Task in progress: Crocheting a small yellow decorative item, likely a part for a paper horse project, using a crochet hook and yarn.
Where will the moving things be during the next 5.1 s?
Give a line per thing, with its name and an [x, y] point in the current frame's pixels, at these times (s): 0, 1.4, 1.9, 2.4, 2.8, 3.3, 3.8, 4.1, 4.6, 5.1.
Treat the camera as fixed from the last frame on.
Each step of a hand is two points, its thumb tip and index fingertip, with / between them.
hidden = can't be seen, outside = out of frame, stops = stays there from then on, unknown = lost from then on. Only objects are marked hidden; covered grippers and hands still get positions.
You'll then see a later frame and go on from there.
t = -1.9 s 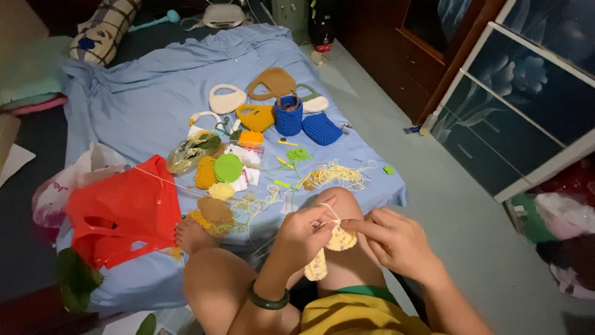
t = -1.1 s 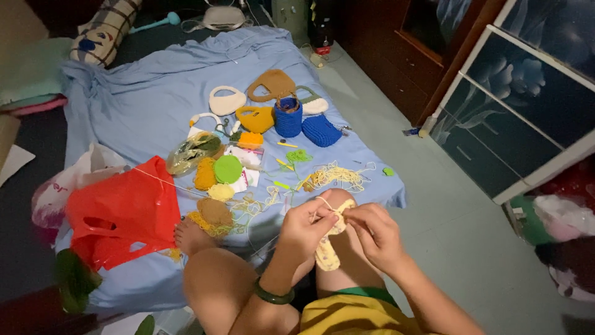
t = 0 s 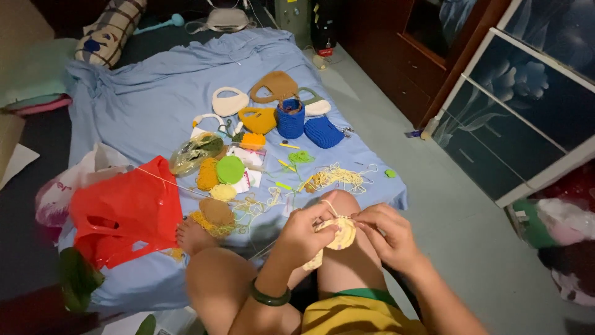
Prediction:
yellow speckled crochet piece with working yarn: [340, 234] [356, 254] [342, 243] [347, 216] [339, 224] [343, 220] [338, 242] [333, 256] [342, 248] [341, 249]
yellow-handled crochet hook: [351, 220] [358, 235] [345, 226] [353, 211] [345, 213] [357, 215] [357, 225] [357, 235] [352, 230] [347, 230]
left hand: [337, 229]/[336, 226] [345, 243]/[351, 235] [334, 231]/[338, 233] [343, 213]/[341, 196] [331, 218]/[335, 209] [351, 224]/[354, 196] [332, 239]/[340, 213] [329, 242]/[341, 237] [331, 241]/[343, 233] [333, 235]/[335, 243]
right hand: [357, 222]/[351, 220] [382, 240]/[361, 234] [375, 232]/[349, 230] [359, 219]/[351, 212] [365, 219]/[347, 215] [359, 217]/[356, 209] [367, 226]/[359, 229] [372, 230]/[361, 236] [359, 234]/[344, 225] [373, 233]/[348, 233]

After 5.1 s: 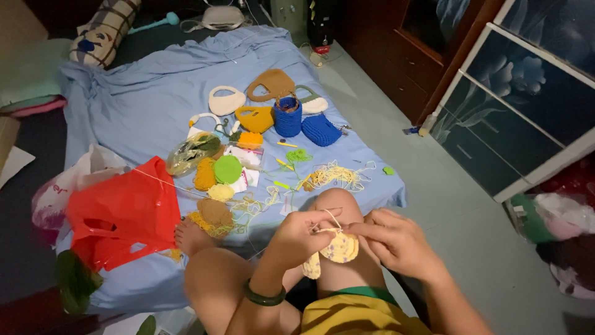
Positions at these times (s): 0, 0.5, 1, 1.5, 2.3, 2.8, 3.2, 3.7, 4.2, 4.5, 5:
yellow speckled crochet piece with working yarn: [338, 248] [346, 204] [333, 227] [346, 203] [343, 235] [339, 263] [347, 251] [342, 247] [344, 214] [347, 210] [339, 222]
yellow-handled crochet hook: [344, 229] [349, 211] [354, 215] [351, 213] [360, 223] [363, 240] [356, 229] [346, 227] [347, 213] [350, 209] [349, 208]
left hand: [330, 234]/[332, 242] [341, 213]/[340, 205] [329, 221]/[331, 221] [343, 216]/[344, 195] [332, 238]/[331, 237] [323, 252]/[360, 242] [329, 245]/[315, 240] [328, 235]/[326, 246] [330, 220]/[344, 203] [343, 217]/[344, 206] [329, 219]/[335, 215]
right hand: [370, 231]/[346, 232] [354, 217]/[346, 205] [361, 220]/[341, 217] [355, 216]/[348, 208] [366, 226]/[361, 222] [385, 242]/[368, 239] [366, 233]/[350, 221] [379, 231]/[346, 229] [364, 222]/[344, 214] [355, 216]/[348, 204] [362, 222]/[343, 215]

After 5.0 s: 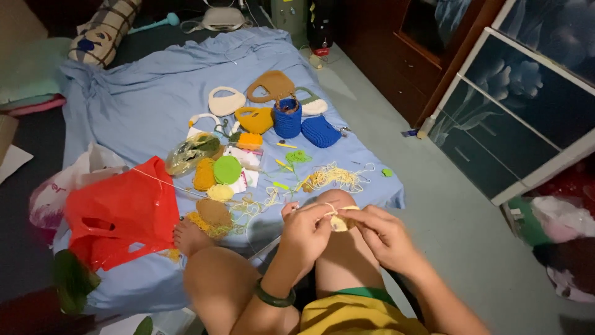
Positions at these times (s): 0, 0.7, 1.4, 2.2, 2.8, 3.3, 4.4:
yellow speckled crochet piece with working yarn: [339, 222] [341, 216] [342, 254] [351, 245] [343, 249] [348, 198] [345, 233]
yellow-handled crochet hook: [350, 208] [355, 209] [350, 227] [353, 227] [345, 227] [350, 210] [350, 218]
left hand: [329, 219]/[335, 215] [344, 220]/[346, 204] [339, 237]/[340, 234] [345, 237]/[337, 247] [329, 233]/[312, 241] [343, 212]/[342, 205] [334, 224]/[325, 238]
right hand: [363, 223]/[344, 215] [357, 212]/[351, 204] [371, 226]/[353, 227] [368, 229]/[349, 224] [372, 232]/[345, 230] [356, 216]/[344, 205] [365, 226]/[346, 217]

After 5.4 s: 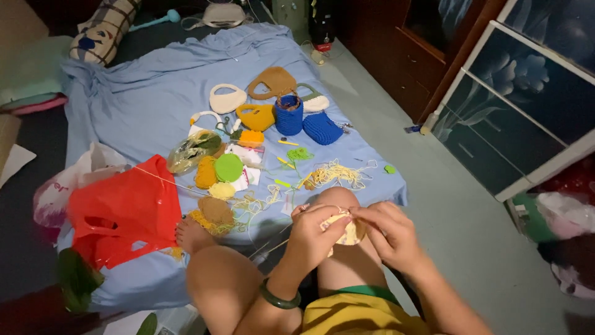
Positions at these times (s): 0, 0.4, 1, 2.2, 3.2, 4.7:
yellow speckled crochet piece with working yarn: [346, 231] [343, 248] [342, 255] [344, 244] [343, 227] [342, 243]
yellow-handled crochet hook: [354, 213] [351, 222] [354, 234] [346, 226] [357, 212] [349, 218]
left hand: [346, 219]/[348, 225] [338, 230]/[334, 237] [334, 235]/[340, 241] [325, 231]/[318, 242] [331, 216]/[330, 231] [335, 224]/[337, 231]
right hand: [366, 221]/[353, 212] [372, 224]/[353, 220] [373, 233]/[354, 233] [372, 231]/[347, 228] [366, 221]/[344, 211] [367, 223]/[350, 217]

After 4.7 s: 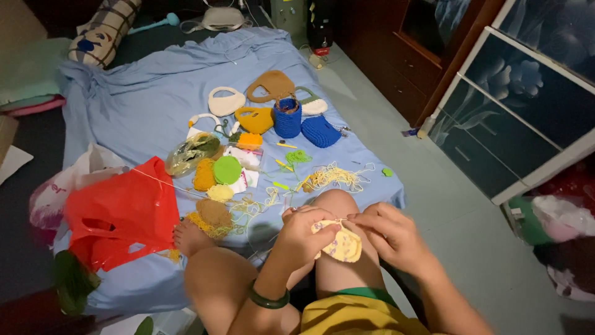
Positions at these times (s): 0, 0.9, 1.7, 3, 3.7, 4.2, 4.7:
yellow speckled crochet piece with working yarn: [341, 244] [352, 243] [345, 198] [352, 204] [343, 246] [341, 261] [352, 247]
yellow-handled crochet hook: [349, 220] [348, 222] [348, 210] [356, 209] [347, 222] [355, 235] [352, 225]
left hand: [335, 226]/[336, 232] [339, 232]/[343, 232] [337, 209]/[339, 204] [342, 208]/[348, 197] [334, 229]/[335, 230] [335, 240]/[338, 243] [341, 235]/[344, 235]
right hand: [367, 225]/[350, 218] [366, 227]/[348, 220] [363, 222]/[345, 208] [364, 216]/[351, 205] [368, 227]/[349, 221] [369, 236]/[356, 234] [367, 229]/[349, 225]

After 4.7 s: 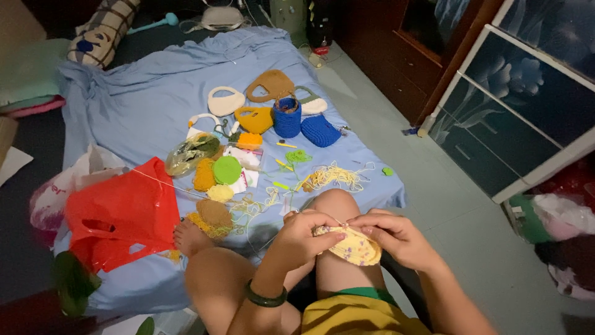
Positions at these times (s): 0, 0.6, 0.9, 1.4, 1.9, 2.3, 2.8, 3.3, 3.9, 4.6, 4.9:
yellow speckled crochet piece with working yarn: [351, 247] [340, 243] [337, 238] [348, 191] [347, 210] [346, 232] [355, 219] [346, 236] [341, 256] [355, 248] [351, 249]
yellow-handled crochet hook: [351, 225] [342, 226] [341, 221] [350, 207] [359, 213] [348, 215] [355, 216] [354, 218] [350, 228] [351, 226] [345, 224]
left hand: [340, 235]/[343, 235] [323, 231]/[326, 241] [326, 226]/[322, 241] [345, 212]/[342, 200] [332, 218]/[341, 221] [337, 222]/[325, 237] [339, 217]/[345, 222] [345, 223]/[345, 224] [334, 236]/[335, 241] [342, 238]/[345, 233] [332, 234]/[317, 244]
right hand: [366, 228]/[349, 224] [371, 231]/[343, 228] [365, 231]/[344, 224] [357, 216]/[346, 205] [375, 217]/[346, 210] [362, 224]/[343, 213] [373, 226]/[352, 216] [364, 225]/[352, 215] [373, 230]/[354, 228] [368, 229]/[348, 224] [370, 232]/[346, 221]

